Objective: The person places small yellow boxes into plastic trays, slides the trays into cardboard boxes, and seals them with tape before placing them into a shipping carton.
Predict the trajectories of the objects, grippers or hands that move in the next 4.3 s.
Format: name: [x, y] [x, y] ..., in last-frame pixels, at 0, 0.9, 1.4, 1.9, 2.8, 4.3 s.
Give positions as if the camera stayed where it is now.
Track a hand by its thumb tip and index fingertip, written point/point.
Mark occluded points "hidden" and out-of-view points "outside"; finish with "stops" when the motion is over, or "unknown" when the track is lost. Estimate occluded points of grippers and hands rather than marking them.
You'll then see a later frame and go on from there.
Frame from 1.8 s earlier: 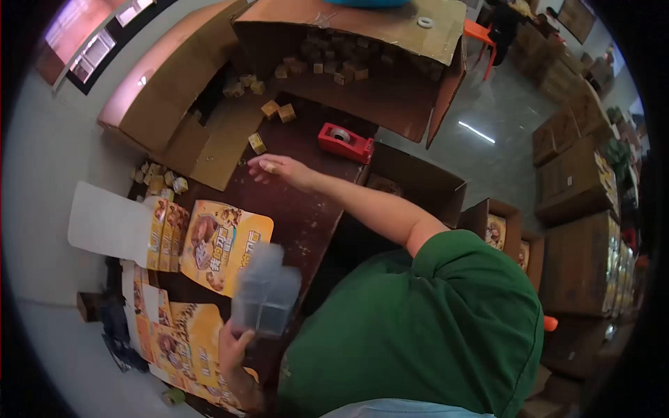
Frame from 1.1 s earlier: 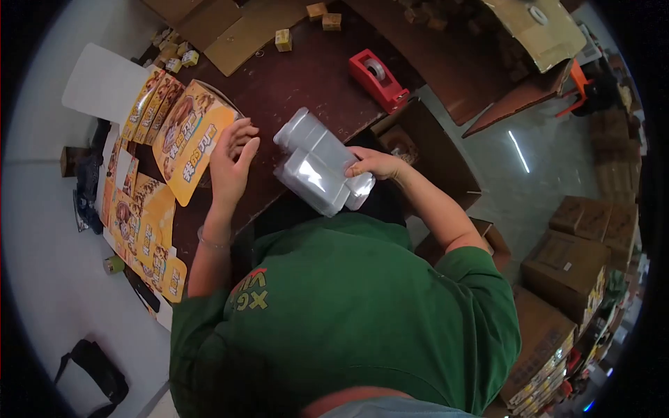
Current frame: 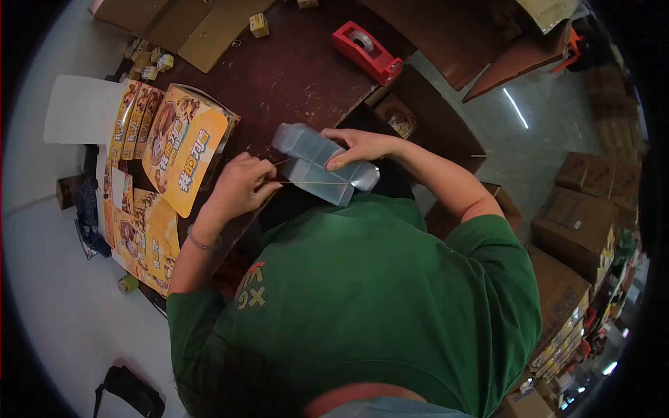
stack of flat clear plastic trays: [322, 165] [289, 91] [282, 108] [272, 99] stops
single clear plastic tray: hidden hidden hidden [276, 76] [264, 138] [297, 184]
left hand: [274, 184]/[267, 181] [233, 255]/[248, 263] [272, 344]/[274, 343] [238, 214]/[234, 204] [277, 144]/[283, 114] [290, 177]/[307, 161]
right hand: [329, 168]/[318, 154] [290, 92]/[293, 84] [281, 101]/[284, 90] [287, 73]/[291, 80] [268, 114]/[261, 87] [305, 186]/[295, 172]

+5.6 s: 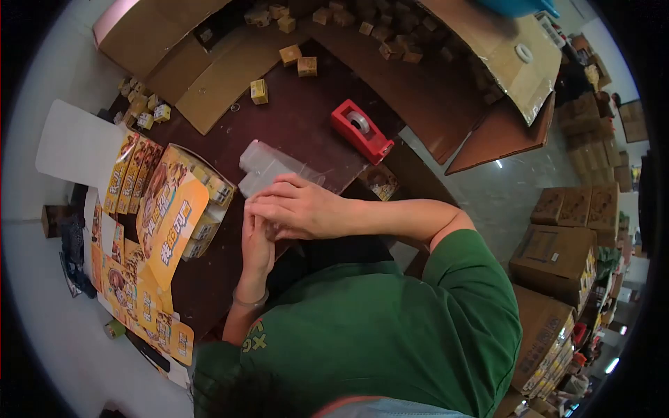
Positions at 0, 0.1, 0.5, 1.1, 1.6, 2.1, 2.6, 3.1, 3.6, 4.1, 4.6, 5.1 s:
single clear plastic tray: [267, 222] [272, 207] [295, 216] [318, 241] [298, 213] [272, 218] [275, 227] [285, 242] [290, 222] [242, 235] hidden hidden
small yellow-orange box: hidden hidden hidden [320, 190] [318, 160] [291, 214] [289, 220] [268, 240] [290, 223] [242, 235] hidden hidden
left hand: [257, 208]/[263, 192] [246, 203]/[259, 189] [259, 191]/[277, 193] [296, 190]/[325, 201] [245, 198]/[285, 188] [224, 222]/[239, 201] [235, 231]/[241, 212] [244, 230]/[266, 216] [292, 234]/[280, 201] [251, 239]/[226, 229] [249, 230]/[227, 221] [250, 233]/[230, 224]
right hand: [276, 234]/[252, 213] [285, 166]/[272, 139] [387, 53]/[389, 47] [322, 203]/[293, 183] [326, 167]/[316, 135] [304, 234]/[292, 197] [301, 237]/[293, 202] [311, 270]/[286, 251] [290, 114]/[282, 109] [230, 46]/[227, 43] [212, 46]/[214, 44] [205, 48]/[206, 45]

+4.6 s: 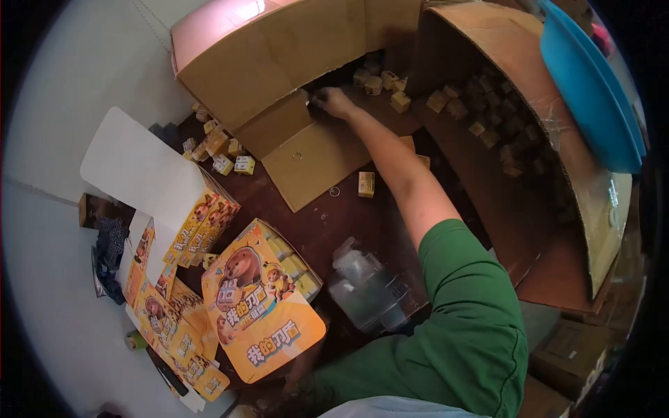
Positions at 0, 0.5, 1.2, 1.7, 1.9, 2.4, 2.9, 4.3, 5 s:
single clear plastic tray: hidden hidden [324, 331] [376, 364] [382, 365] [345, 345] [336, 347] [331, 352] [420, 333]
small yellow-orange box: hidden hidden [323, 331] [375, 364] [382, 366] [345, 344] hidden hidden [424, 342]
small yellow and white box: hidden hidden [394, 241] [404, 253] [408, 273] [371, 360] [334, 351] [330, 352] [420, 330]
left hand: [323, 321]/[303, 306] [324, 323]/[305, 310] [330, 339]/[312, 326] [381, 374]/[371, 354] [386, 376]/[381, 356] [350, 352]/[337, 334] [343, 348]/[328, 330] [343, 350]/[324, 332] [426, 335]/[431, 307]
right hand: [314, 102]/[315, 99] [302, 98]/[303, 94] [396, 252]/[397, 233] [403, 260]/[414, 229] [407, 279]/[414, 246] [380, 366]/[366, 344] [341, 350]/[336, 340] [326, 357]/[334, 336] [441, 339]/[442, 327]

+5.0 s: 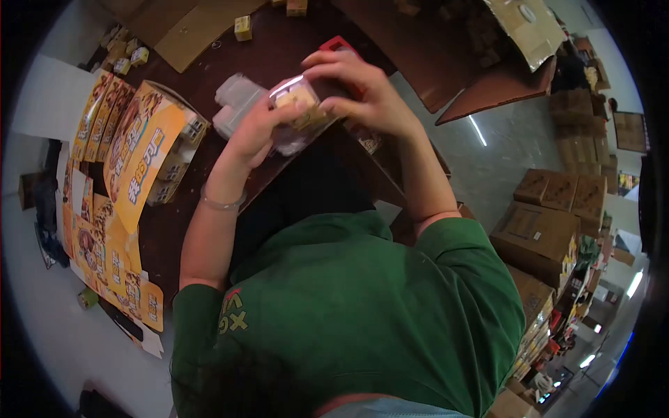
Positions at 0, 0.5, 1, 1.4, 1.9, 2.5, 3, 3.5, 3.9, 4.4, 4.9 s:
single clear plastic tray: [296, 104] [332, 92] [344, 91] [341, 93] [336, 96] [341, 90] [349, 88] [339, 91] [342, 92] [338, 97] [323, 100]
small yellow-orange box: [306, 118] hidden hidden hidden hidden [340, 90] [349, 88] [339, 91] [342, 92] [337, 94] [312, 90]
small yellow and white box: [294, 99] [331, 89] [343, 90] [341, 92] [337, 94] hidden hidden hidden hidden hidden [336, 108]
piece of clear tape: hidden hidden [379, 85] [361, 103] [342, 104] hidden hidden hidden hidden hidden hidden
piece of clear tape: hidden hidden hidden hidden hidden hidden [362, 73] [366, 105] [347, 98] hidden hidden
left hand: [304, 105]/[310, 86] [342, 95]/[336, 82] [353, 98]/[352, 73] [345, 85]/[347, 81] [342, 90]/[343, 85] [334, 89]/[339, 74] [349, 92]/[356, 70] [337, 85]/[345, 72] [339, 84]/[348, 80] [340, 88]/[345, 80] [288, 78]/[322, 84]
right hand: [324, 105]/[311, 76] [370, 82]/[371, 80] [387, 90]/[385, 90] [366, 109]/[361, 110] [344, 105]/[345, 112] [344, 103]/[352, 74] [368, 79]/[369, 78] [372, 106]/[367, 107] [349, 102]/[349, 98] [341, 107]/[346, 93] [331, 131]/[339, 98]

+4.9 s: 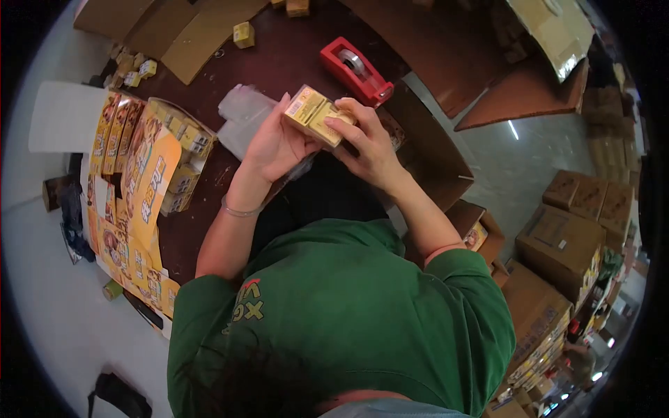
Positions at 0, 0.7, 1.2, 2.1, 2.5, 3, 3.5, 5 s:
single clear plastic tray: [318, 117] [166, 159] hidden hidden hidden hidden hidden hidden
small yellow-orange box: [305, 108] [167, 167] hidden hidden hidden hidden hidden hidden
small yellow and white box: [331, 125] [165, 150] hidden hidden hidden hidden hidden hidden
yellow printed display box with lid: [170, 157] [170, 157] [169, 158] [162, 164] [161, 161] [169, 163] [155, 237] [169, 216]
left hand: [280, 95]/[317, 98] [158, 168]/[140, 151] [168, 187]/[146, 174] [195, 181]/[180, 173] [182, 180]/[174, 174] [146, 193]/[139, 186] [144, 285]/[136, 261] [186, 256]/[167, 255]
right hand: [329, 149]/[329, 118] [178, 155]/[151, 147] [181, 165]/[163, 156] [194, 141]/[191, 134] [197, 168]/[193, 163] [183, 151]/[188, 133] [175, 245]/[148, 212] [207, 219]/[188, 223]

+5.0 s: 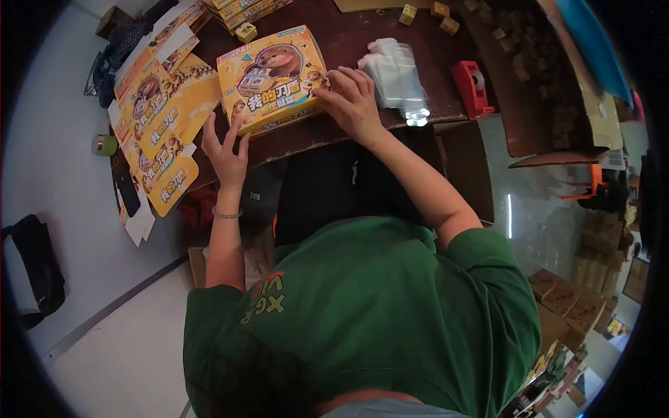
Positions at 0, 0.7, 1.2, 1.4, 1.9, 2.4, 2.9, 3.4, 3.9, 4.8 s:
yellow printed display box with lid: [273, 82] [271, 80] [271, 81] [271, 80] [279, 85] [305, 102] stops
red tape dispenser: [473, 89] [473, 89] [473, 89] [473, 89] [473, 89] [473, 89] [478, 88] [489, 95] stops
strip of clear tape: hidden hidden hidden hidden hidden hidden [485, 97] [484, 124] [477, 128] [400, 168]
left hand: [247, 136]/[236, 116] [242, 130]/[227, 109] [245, 128]/[227, 111] [244, 132]/[227, 115] [250, 126]/[236, 106] [358, 153]/[351, 117] [462, 115]/[480, 100] [488, 124]/[484, 123] [487, 119]/[487, 119] [399, 159]/[413, 147]
right hand: [323, 103]/[317, 88] [326, 112]/[328, 102] [326, 113]/[331, 108] [324, 108]/[332, 97] [318, 125]/[302, 107] [497, 99]/[501, 93] [490, 105]/[489, 107] [487, 140]/[482, 143] [470, 137]/[466, 135] [400, 172]/[395, 174]

